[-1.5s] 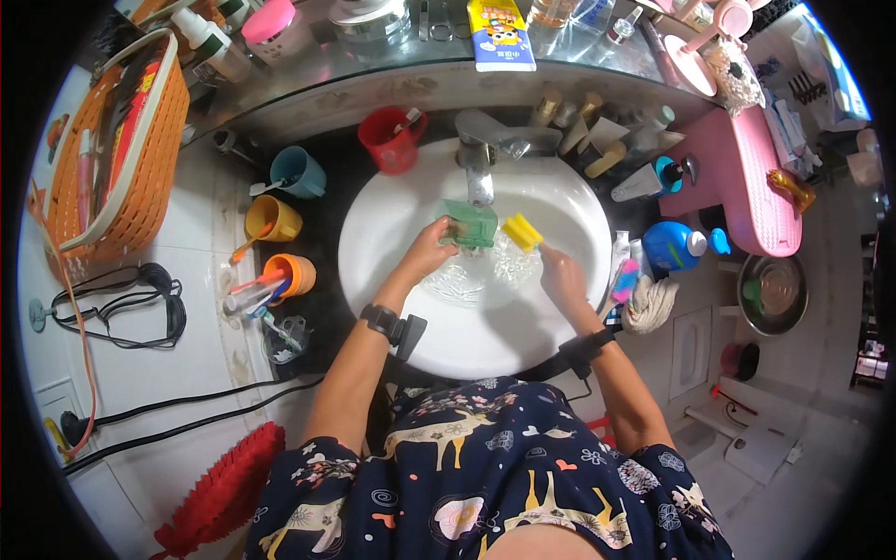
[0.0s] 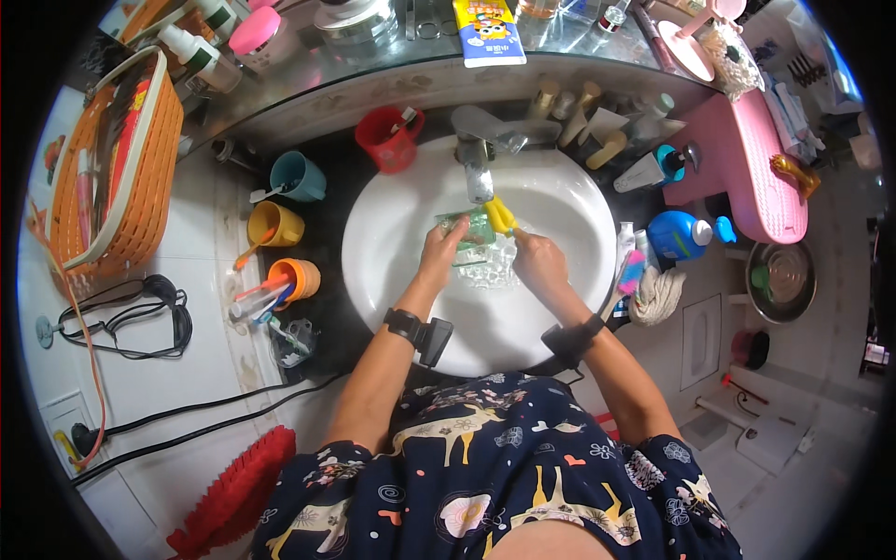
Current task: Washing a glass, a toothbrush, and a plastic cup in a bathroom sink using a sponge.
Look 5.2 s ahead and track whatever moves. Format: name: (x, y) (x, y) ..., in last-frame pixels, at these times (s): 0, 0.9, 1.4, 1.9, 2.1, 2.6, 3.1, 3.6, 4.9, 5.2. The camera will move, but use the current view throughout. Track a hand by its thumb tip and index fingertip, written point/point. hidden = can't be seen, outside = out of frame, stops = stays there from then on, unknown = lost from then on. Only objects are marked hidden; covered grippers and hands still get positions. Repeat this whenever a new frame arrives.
yellow sponge brush with blue handle: (500, 216) (525, 210) (497, 218) (500, 228) (480, 234) (495, 213) (509, 215) (494, 217) (486, 212) (503, 207)
left hand: (471, 221)/(475, 218) (485, 232)/(486, 233) (484, 246)/(481, 238) (485, 251)/(482, 246) (471, 244)/(468, 238) (481, 244)/(482, 238) (480, 248)/(484, 234) (447, 220)/(457, 216) (433, 225)/(440, 222) (432, 227)/(438, 225)
right hand: (522, 248)/(516, 239) (544, 244)/(540, 235) (529, 251)/(524, 240) (521, 245)/(523, 247) (516, 260)/(511, 259) (521, 245)/(517, 243) (526, 245)/(526, 243) (507, 253)/(503, 249) (512, 249)/(506, 240) (518, 238)/(513, 235)

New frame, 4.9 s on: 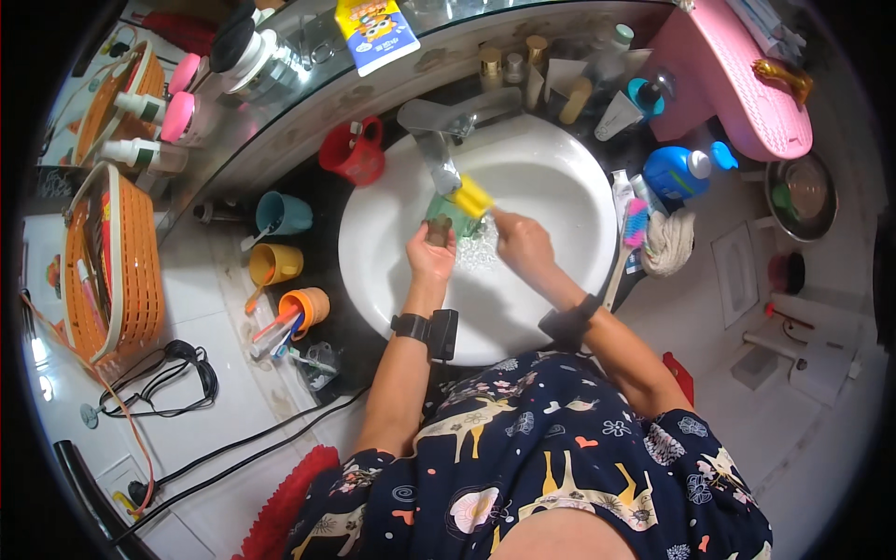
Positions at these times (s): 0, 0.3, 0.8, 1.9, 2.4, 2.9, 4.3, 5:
green translucent glass: (451, 214) (451, 212) (453, 207) (473, 227) (455, 212) (462, 221) (470, 221) (467, 229)
yellow sponge brush with blue handle: (472, 197) (489, 188) (479, 197) (484, 208) (511, 196) (459, 222) (463, 218) (455, 233)
left hand: (427, 222)/(433, 218) (427, 224)/(432, 220) (437, 210)/(450, 197) (476, 243)/(467, 218) (422, 201)/(443, 203) (438, 202)/(453, 208) stops
right hand: (506, 229)/(499, 221) (512, 216)/(507, 214) (504, 233)/(502, 226) (486, 221)/(494, 238) (531, 235)/(531, 239) (519, 226)/(512, 222) (520, 222)/(517, 221) (506, 247)/(510, 246)

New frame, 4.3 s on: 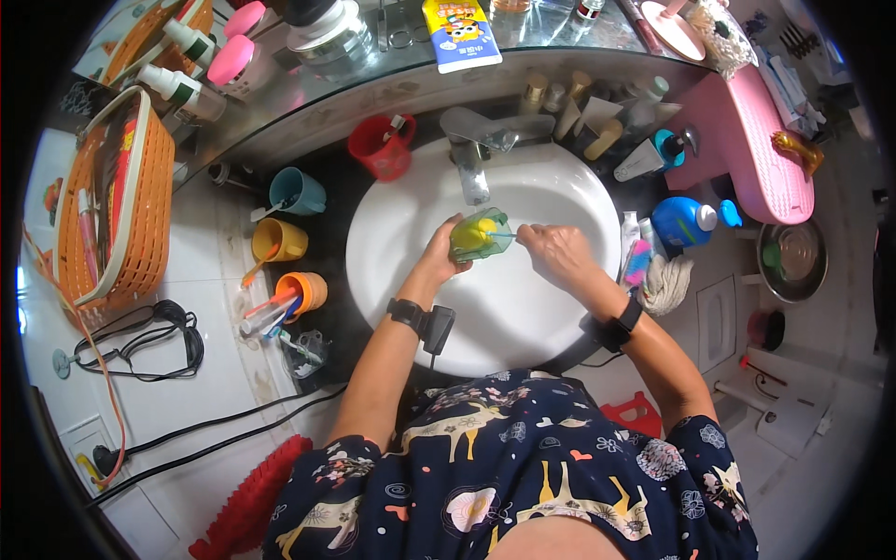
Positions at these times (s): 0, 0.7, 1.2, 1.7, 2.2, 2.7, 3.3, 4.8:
green translucent glass: (480, 235) (477, 242) (468, 244) (484, 243) (484, 245) (494, 255) (485, 234) (470, 248)
yellow sponge brush with blue handle: (479, 231) (467, 244) (472, 258) (480, 244) (484, 252) (490, 250) (494, 226) (480, 264)
left hand: (460, 214)/(470, 224) (458, 216)/(466, 223) (450, 219)/(461, 221) (464, 216)/(474, 224) (466, 218)/(475, 226) (478, 226)/(487, 241) (463, 218)/(474, 229) (464, 225)/(462, 231)
right hand: (532, 244)/(529, 242) (515, 266)/(518, 265) (525, 282)/(529, 279) (531, 265)/(535, 266) (534, 277)/(536, 276) (537, 263)/(537, 263) (538, 257)/(541, 257) (524, 290)/(526, 291)

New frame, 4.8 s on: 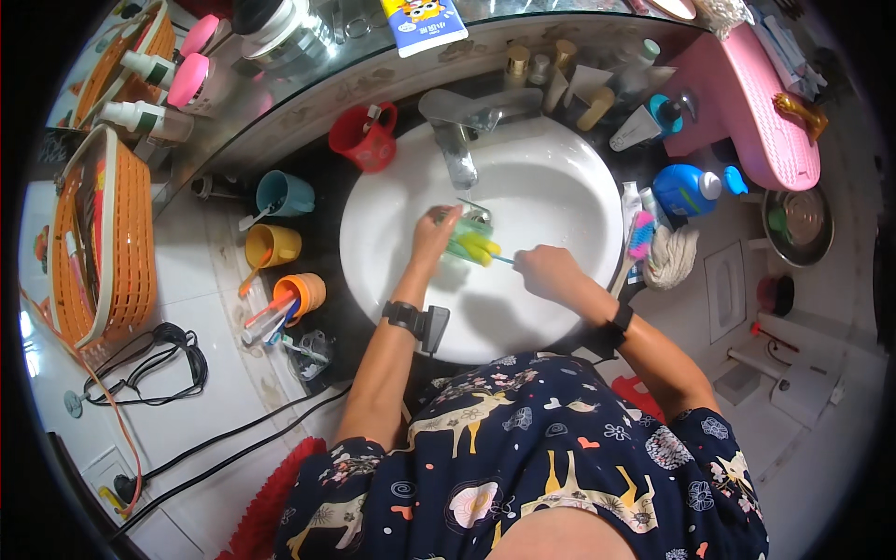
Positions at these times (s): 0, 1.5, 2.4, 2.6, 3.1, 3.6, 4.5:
green translucent glass: (466, 232) (474, 207) (480, 209) (480, 210) (477, 203) (477, 198) (505, 247)
yellow sponge brush with blue handle: (477, 248) (498, 172) (501, 173) (503, 174) (505, 175) (561, 199) (557, 199)
left hand: (458, 209)/(457, 215) (439, 191)/(452, 194) (487, 120)/(506, 126) (485, 117)/(506, 126) (469, 206)/(456, 196) (472, 204)/(476, 198) (492, 254)/(505, 247)
right hand: (525, 272)/(527, 272) (478, 209)/(478, 225) (480, 210)/(481, 222) (481, 211)/(482, 224) (481, 209)/(481, 220) (552, 248)/(548, 250) (553, 254)/(545, 251)

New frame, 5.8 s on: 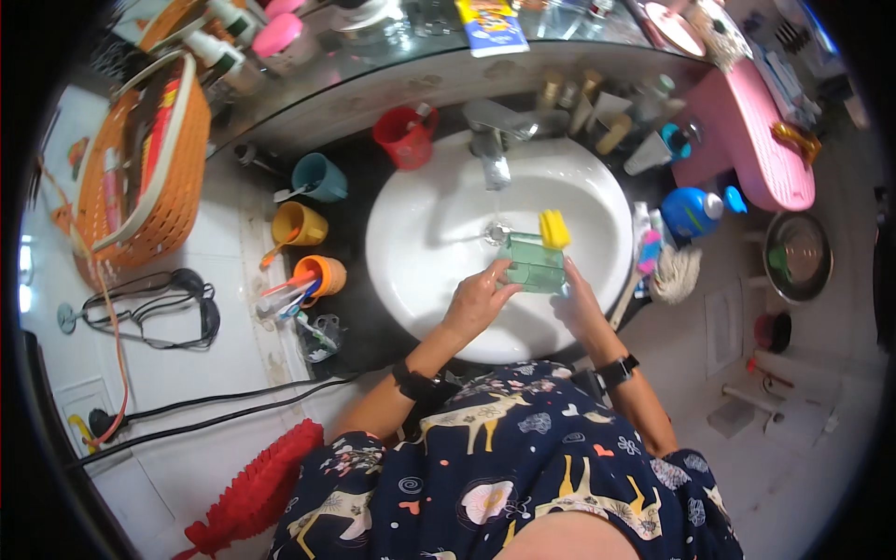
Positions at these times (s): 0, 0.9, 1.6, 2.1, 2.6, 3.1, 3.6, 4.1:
green translucent glass: (532, 262) (405, 229) (364, 180) (362, 176) (351, 175) (355, 184) stops
yellow sponge brush with blue handle: (554, 230) (578, 252) (594, 258) (586, 258) (576, 257) (563, 257) (566, 259) hidden
blue toothbrush and white toothpaste tube: (287, 297) (287, 297) (287, 297) (287, 297) (287, 297) (287, 297) (293, 294) (290, 276)
left hand: (516, 288)/(510, 265) (401, 231)/(396, 232) (366, 180)/(358, 172) (363, 179)/(365, 172) (354, 181)/(353, 171) (372, 294)/(358, 297) (303, 288)/(289, 291) (307, 268)/(284, 271)
right hand: (563, 261)/(551, 267) (574, 285)/(570, 288) (590, 290)/(585, 290) (582, 292)/(578, 291) (575, 290)/(571, 291) stops

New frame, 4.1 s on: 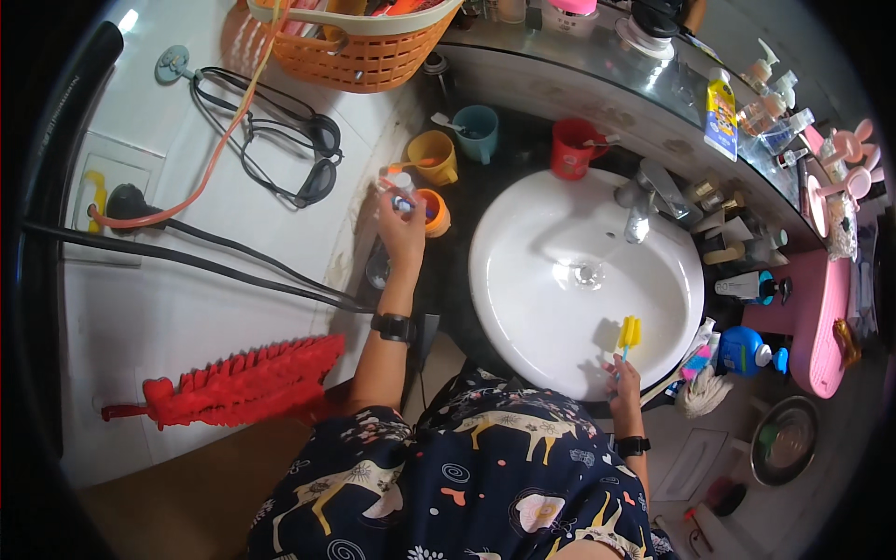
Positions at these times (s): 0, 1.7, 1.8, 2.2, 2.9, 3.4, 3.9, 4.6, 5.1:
blue toothbrush and white toothpaste tube: (405, 196) (410, 197) (410, 197) (404, 212) (422, 196) (480, 133) (495, 119) (518, 115) (533, 132)
left hand: (423, 200)/(397, 188) (417, 210)/(400, 181) (418, 209)/(401, 180) (406, 222)/(386, 197) (432, 204)/(421, 188) (477, 133)/(468, 117) (493, 104)/(473, 90) (523, 84)/(519, 65) (550, 198)/(540, 171)

